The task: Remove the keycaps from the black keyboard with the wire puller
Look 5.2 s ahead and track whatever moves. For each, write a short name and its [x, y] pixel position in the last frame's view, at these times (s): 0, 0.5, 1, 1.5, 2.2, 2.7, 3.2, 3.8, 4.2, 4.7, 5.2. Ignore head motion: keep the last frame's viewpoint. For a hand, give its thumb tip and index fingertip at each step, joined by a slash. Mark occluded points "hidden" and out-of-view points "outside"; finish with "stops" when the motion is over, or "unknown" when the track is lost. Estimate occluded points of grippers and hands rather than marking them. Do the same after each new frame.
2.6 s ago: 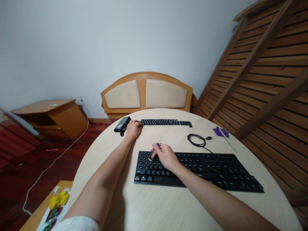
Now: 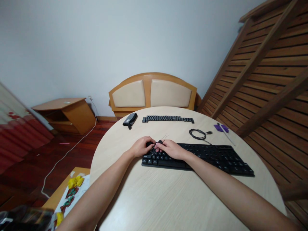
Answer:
wire keycap puller with black handle: [160, 142] [166, 146] [166, 144] [164, 144] [158, 148] [159, 145] [160, 144] [165, 139] stops
left hand: [153, 145]/[156, 145] [155, 148]/[158, 146] [155, 148]/[158, 146] [155, 147]/[158, 146] [155, 148]/[158, 146] [154, 147]/[158, 146] [155, 147]/[158, 147] [157, 147]/[159, 147] [159, 150]/[159, 147] stops
right hand: [156, 143]/[154, 150] [160, 147]/[157, 152] [161, 144]/[159, 148] [159, 145]/[160, 151] [156, 151]/[156, 153] [157, 147]/[158, 153] [157, 146]/[157, 152] [161, 140]/[160, 145] stops

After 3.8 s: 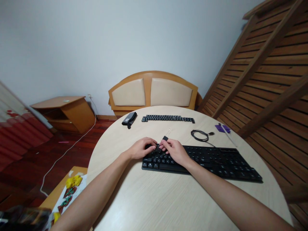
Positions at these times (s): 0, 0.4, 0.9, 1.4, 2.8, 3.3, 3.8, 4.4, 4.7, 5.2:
black keycap: [158, 147] [159, 148] [158, 148] [158, 149] [157, 141] [148, 124] [149, 122] stops
left hand: [156, 148]/[158, 148] [158, 151]/[159, 147] [159, 151]/[158, 146] [158, 151]/[160, 148] [157, 143]/[159, 141] [151, 125]/[151, 124] [150, 122]/[150, 120] stops

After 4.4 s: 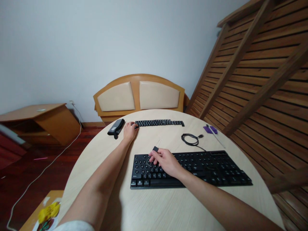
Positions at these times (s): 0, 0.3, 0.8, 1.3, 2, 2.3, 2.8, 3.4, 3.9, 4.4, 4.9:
wire keycap puller with black handle: [155, 150] [155, 149] [155, 149] [156, 148] [156, 150] [156, 150] [154, 152] [150, 159] [154, 158] [156, 153] [157, 150]
left hand: [138, 128]/[138, 126] [138, 128]/[138, 126] [138, 129]/[139, 127] [144, 145]/[146, 143] [147, 169]/[148, 163] [148, 172]/[149, 162] [148, 172]/[149, 162] [148, 171]/[147, 164] [148, 172]/[149, 163] [151, 173]/[149, 167] [151, 165]/[150, 161]
right hand: [151, 151]/[149, 157] [151, 151]/[149, 157] [151, 151]/[149, 157] [151, 149]/[150, 155] [150, 151]/[149, 154] [150, 150]/[149, 153] [149, 154]/[148, 157] [146, 162]/[151, 169] [149, 162]/[152, 168] [150, 156]/[151, 163] [152, 152]/[149, 155]

